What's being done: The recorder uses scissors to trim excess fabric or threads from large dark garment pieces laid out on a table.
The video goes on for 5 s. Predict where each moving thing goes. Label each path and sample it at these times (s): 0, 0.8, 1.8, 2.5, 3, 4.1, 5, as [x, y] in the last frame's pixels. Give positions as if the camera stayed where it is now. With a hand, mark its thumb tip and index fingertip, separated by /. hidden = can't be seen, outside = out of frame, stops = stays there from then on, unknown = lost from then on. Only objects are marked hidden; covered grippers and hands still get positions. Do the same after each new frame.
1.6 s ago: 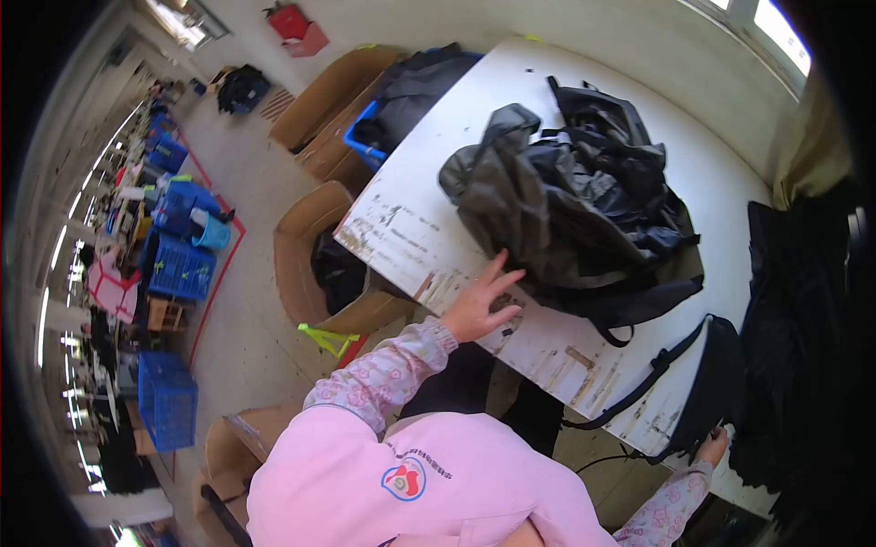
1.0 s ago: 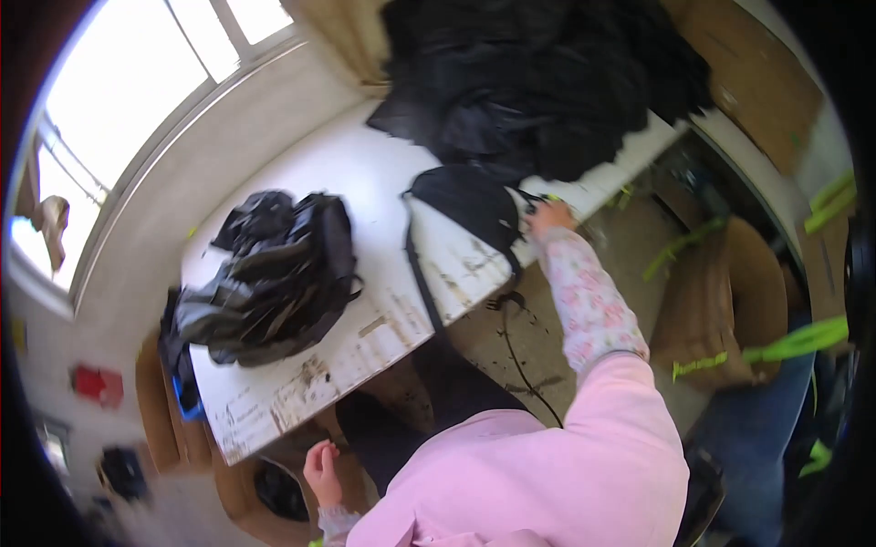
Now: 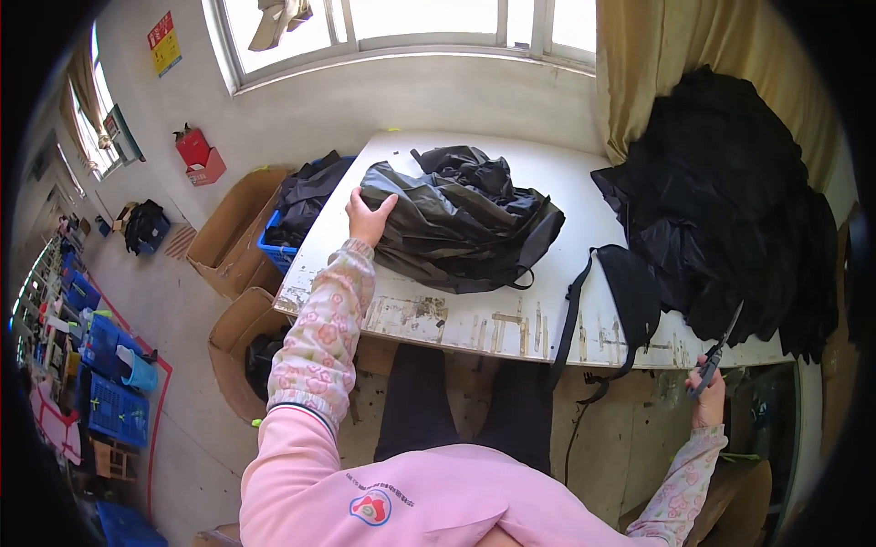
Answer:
scissors with gray handles: [716, 354] [558, 272] [558, 185] [641, 235] [531, 263] [534, 333] [592, 202]
olive and black fabric piece: hidden [405, 345] [391, 345] [408, 311] [443, 356] [429, 327] [448, 324]
left hand: [394, 199]/[359, 189] [357, 387]/[355, 382] [314, 372]/[334, 373] [235, 347]/[252, 316] [350, 359]/[340, 338] [368, 292]/[357, 283] [342, 302]/[330, 295]
right hand: [694, 376]/[700, 362] [529, 277]/[534, 281] [533, 197]/[542, 197] [585, 261]/[603, 246] [508, 302]/[517, 292] [508, 354]/[518, 341] [561, 241]/[570, 235]

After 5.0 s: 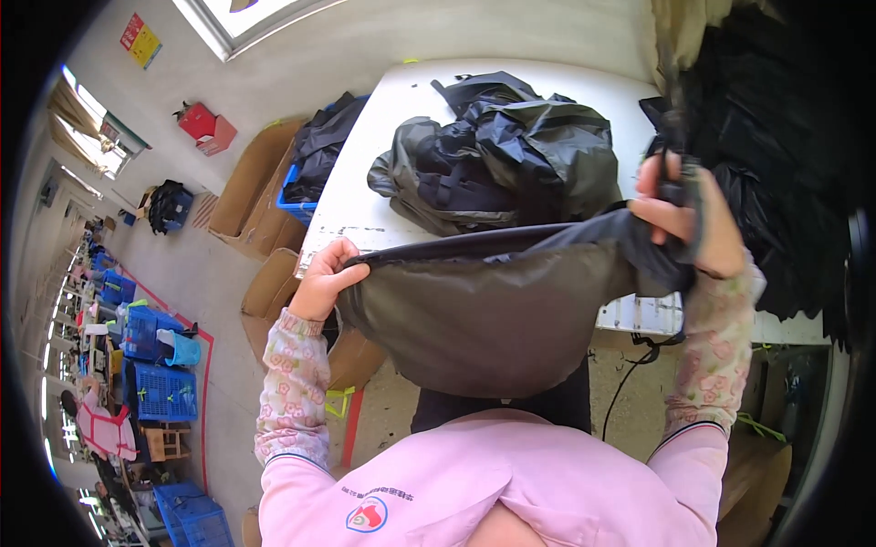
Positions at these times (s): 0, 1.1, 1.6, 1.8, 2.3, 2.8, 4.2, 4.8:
scissors with gray handles: [677, 157] [574, 289] [630, 277] [636, 286] [635, 288] [558, 293] [505, 312] [504, 316]
olive and black fabric piece: [493, 304] [500, 332] [515, 336] [515, 339] [511, 348] [503, 347] [495, 358] [497, 359]
left hand: [368, 271]/[354, 264] [398, 288]/[393, 282] [400, 283]/[402, 276] [414, 298]/[419, 279] [424, 315]/[424, 299] [436, 314]/[432, 298] [453, 332]/[446, 314] [453, 333]/[448, 313]
right hand: [637, 206]/[647, 197] [582, 305]/[580, 288] [608, 307]/[619, 297] [614, 310]/[625, 303] [616, 314]/[625, 304] [559, 326]/[569, 284] [525, 346]/[540, 307] [522, 352]/[536, 312]

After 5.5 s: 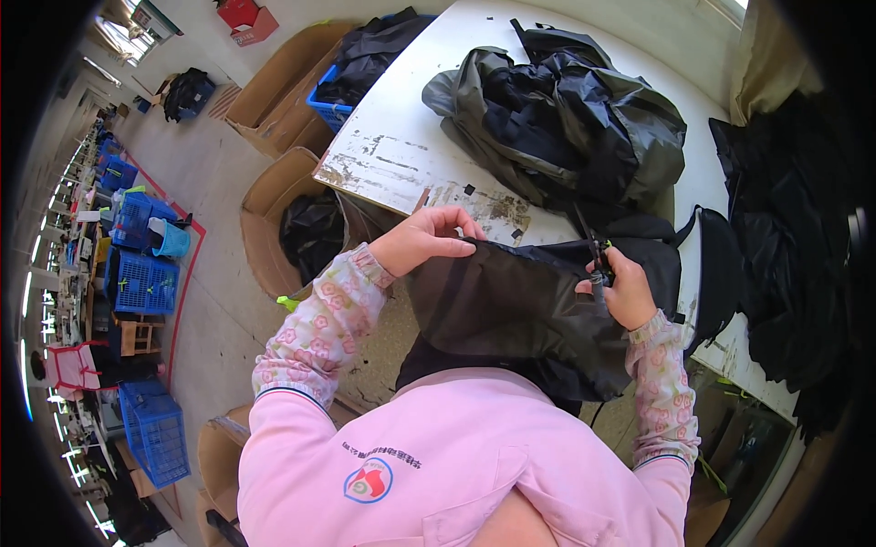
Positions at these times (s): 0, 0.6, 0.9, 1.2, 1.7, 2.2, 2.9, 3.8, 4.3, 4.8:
scissors with gray handles: [597, 257] [609, 266] [625, 261] [637, 243] [596, 338] [603, 347] [627, 351] [611, 364] [614, 367] [617, 372]
olive and black fabric piece: [534, 312] [520, 298] [521, 298] [520, 285] [525, 264] [517, 271] [524, 270] stops
left hand: [475, 255]/[471, 242] [442, 218]/[437, 214] [442, 219]/[439, 217] [452, 190]/[447, 189] [541, 329]/[544, 323] [495, 321]/[508, 310] [558, 344]/[570, 334] [564, 346]/[573, 341] stops
right hand: [585, 285]/[604, 269] [595, 293]/[604, 285] [605, 287]/[615, 278] [620, 265]/[628, 258] [591, 354]/[598, 339] [596, 356]/[604, 343] [608, 356]/[618, 353] [609, 382]/[631, 360] [608, 386]/[631, 366] [617, 381]/[635, 371]

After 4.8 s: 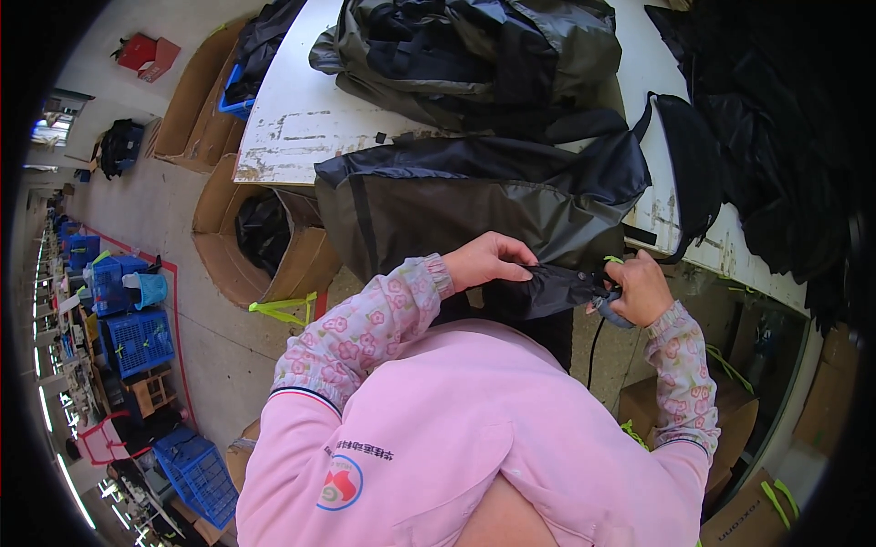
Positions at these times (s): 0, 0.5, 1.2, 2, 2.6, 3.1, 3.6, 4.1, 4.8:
scissors with gray handles: [600, 293] [566, 270] [516, 269] [617, 2] hidden hidden [625, 197] [619, 134] [565, 112]
olive and black fabric piece: [482, 205] [490, 215] [496, 200] [255, 227] stops
olive and black fabric piece: hidden hidden hidden hidden hidden hidden [436, 179] [454, 154] [267, 219]
bundle of olive and black fabric pieces: [472, 57] [472, 57] [472, 57] [460, 38] [525, 50] outside [476, 7] stops
left hand: [528, 279]/[537, 272] [391, 264]/[388, 246] [336, 264]/[337, 252] [276, 196]/[279, 186] [520, 23]/[553, 40] outside [304, 226]/[294, 212] [464, 168]/[456, 152] [184, 274]/[199, 198]
right hand: [602, 303]/[619, 288] [555, 290]/[565, 278] [515, 282]/[514, 271] [602, 28]/[613, 21] unknown

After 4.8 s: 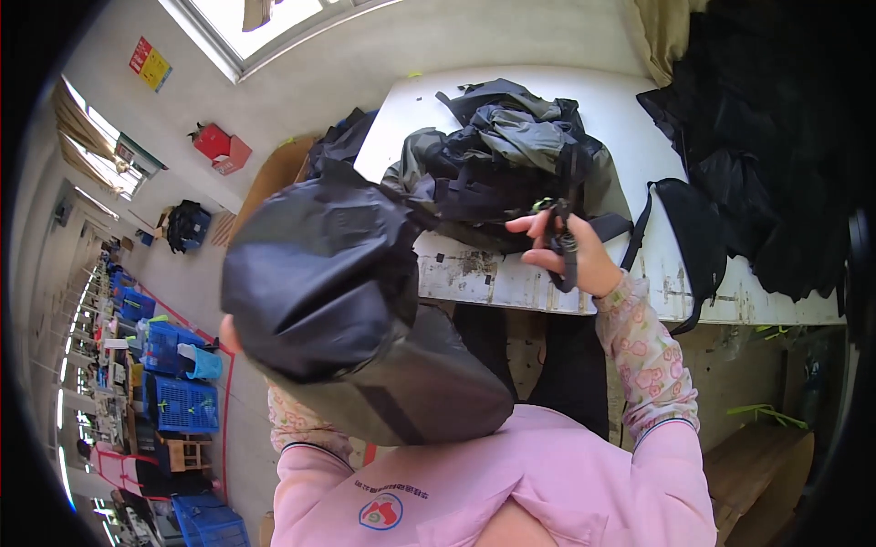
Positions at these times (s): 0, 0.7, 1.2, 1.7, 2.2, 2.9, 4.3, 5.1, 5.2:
scissors with gray handles: [564, 226] [422, 265] [621, 238] [638, 294] [609, 333] [648, 281] [517, 311] [627, 287] [616, 303]
olive and black fabric piece: [349, 315] [309, 353] [416, 321] [504, 316] [509, 320] [514, 341] [494, 353] [485, 295] [485, 303]
left hand: [297, 333]/[318, 283] [258, 388]/[273, 340] [241, 289]/[267, 256] [412, 256]/[401, 242] [418, 299]/[419, 292] [448, 321]/[443, 307] [473, 335]/[471, 321] [445, 204]/[439, 184] [477, 278]/[479, 245]
right hand: [527, 260]/[537, 238] [399, 334]/[398, 308] [579, 296]/[581, 272] [630, 319]/[633, 307] [607, 341]/[608, 333] [636, 295]/[649, 285] [531, 345]/[552, 306] [609, 303]/[624, 290] [591, 325]/[611, 304]

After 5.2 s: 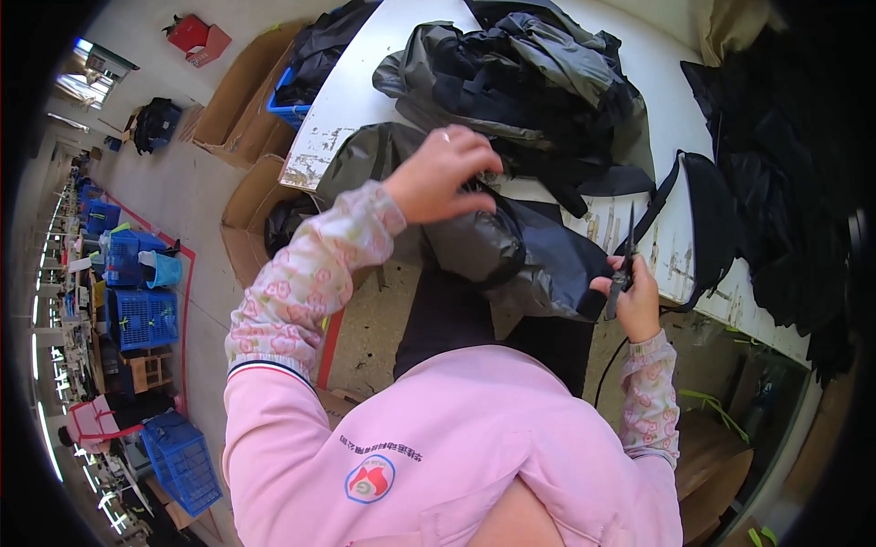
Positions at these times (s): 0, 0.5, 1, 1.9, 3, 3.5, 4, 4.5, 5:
scissors with gray handles: [624, 268] [626, 298] [682, 221] [538, 240] [585, 233] [602, 272] [602, 277] [605, 283] [593, 272]
olive and black fabric piece: [479, 232] [464, 262] [502, 169] [483, 186] [466, 207] [482, 220] [481, 219] [487, 219] [469, 230]
left hand: [479, 204]/[490, 166] [447, 253]/[466, 239] [525, 239]/[530, 198] [381, 231]/[392, 220] [510, 286]/[523, 247] [550, 281]/[554, 268] [550, 288]/[554, 278] [551, 292]/[552, 284] [514, 269]/[516, 247]
right hand: [592, 284]/[617, 267] [594, 334]/[610, 311] [659, 215]/[671, 205] [553, 245]/[547, 229] [569, 265]/[575, 250] [607, 307]/[634, 272] [616, 308]/[638, 277] [621, 312]/[646, 292] [577, 287]/[588, 275]

